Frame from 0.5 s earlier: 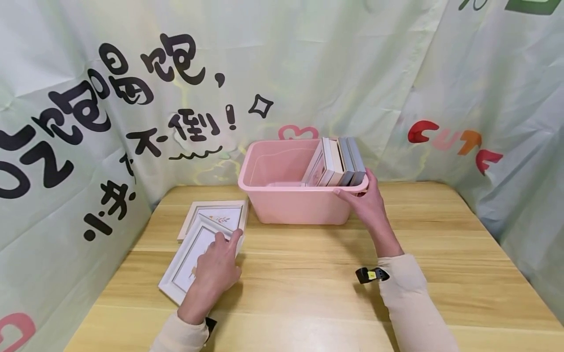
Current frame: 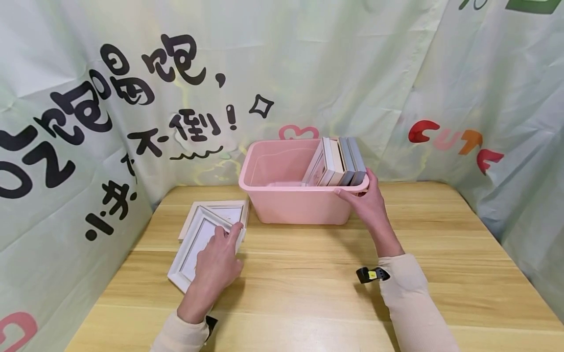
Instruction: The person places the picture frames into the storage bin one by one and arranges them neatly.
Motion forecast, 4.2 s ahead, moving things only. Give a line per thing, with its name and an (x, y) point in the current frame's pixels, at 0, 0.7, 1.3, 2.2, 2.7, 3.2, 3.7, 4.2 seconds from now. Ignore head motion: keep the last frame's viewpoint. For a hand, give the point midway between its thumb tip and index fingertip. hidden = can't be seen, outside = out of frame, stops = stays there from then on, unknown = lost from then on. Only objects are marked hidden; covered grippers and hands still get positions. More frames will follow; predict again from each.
white picture frame: (204, 253) (209, 244) (210, 239) (205, 235) (199, 238) (190, 244) stops
left hand: (242, 244) (240, 236) (235, 234) (224, 230) (211, 230) (196, 224) (189, 215) (185, 215)

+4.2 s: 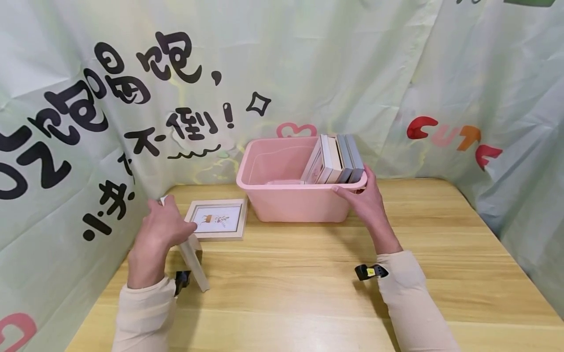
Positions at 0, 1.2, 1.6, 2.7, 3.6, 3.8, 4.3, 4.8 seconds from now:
white picture frame: (185, 243) (185, 243) (185, 241) (207, 200) (221, 162) (230, 156) (245, 141) (263, 131)
left hand: (183, 214) (188, 210) (191, 204) (213, 165) (223, 120) (231, 113) (245, 96) (264, 91)

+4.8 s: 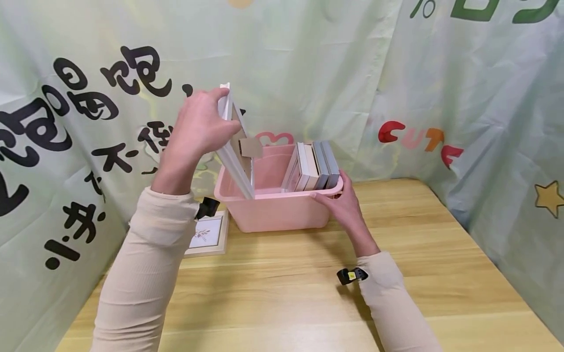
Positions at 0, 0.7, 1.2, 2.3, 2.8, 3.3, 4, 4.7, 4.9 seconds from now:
white picture frame: (236, 143) (258, 140) (263, 152) (272, 166) (279, 170) (282, 172) (284, 173) stops
left hand: (235, 103) (260, 105) (268, 120) (282, 144) (287, 150) (290, 152) (292, 163) (298, 159) (299, 156)

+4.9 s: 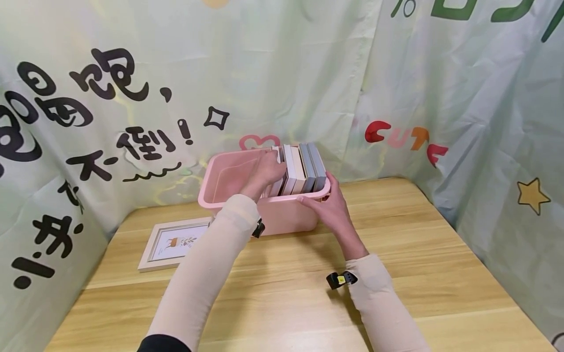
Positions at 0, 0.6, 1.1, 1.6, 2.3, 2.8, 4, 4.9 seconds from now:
left hand: (285, 159) (286, 153) (287, 148) (271, 154) (247, 154) (226, 155) (195, 168) (203, 192)

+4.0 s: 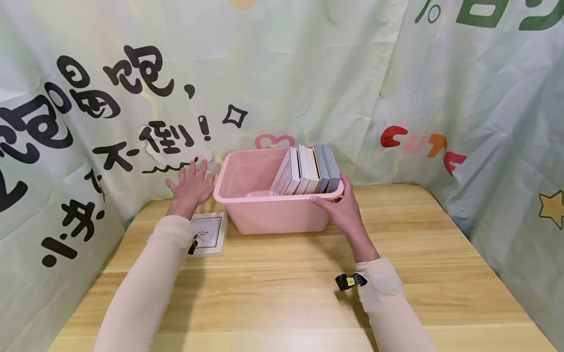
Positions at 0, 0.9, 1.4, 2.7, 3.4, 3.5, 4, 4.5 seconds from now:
left hand: (212, 164) (218, 187) (224, 197) (228, 222) (228, 223) (228, 223) (229, 224) (225, 215)

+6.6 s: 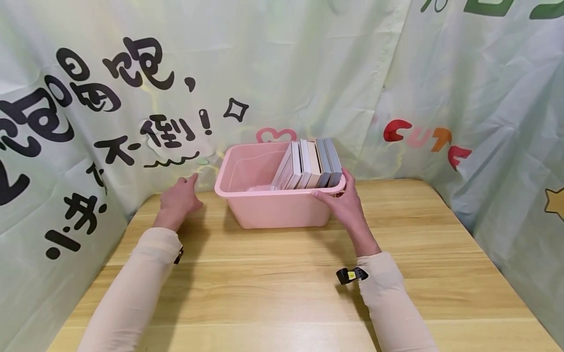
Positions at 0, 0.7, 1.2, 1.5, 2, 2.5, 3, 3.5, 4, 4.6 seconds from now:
light beige picture frame: (173, 215) (169, 214) (170, 213) (170, 212) (175, 210) (179, 206) (182, 193) (182, 180) (184, 171) (185, 160)
left hand: (200, 188) (186, 182) (184, 183) (182, 180) (178, 177) (180, 171) (183, 156) (183, 139) (185, 127) (182, 116)

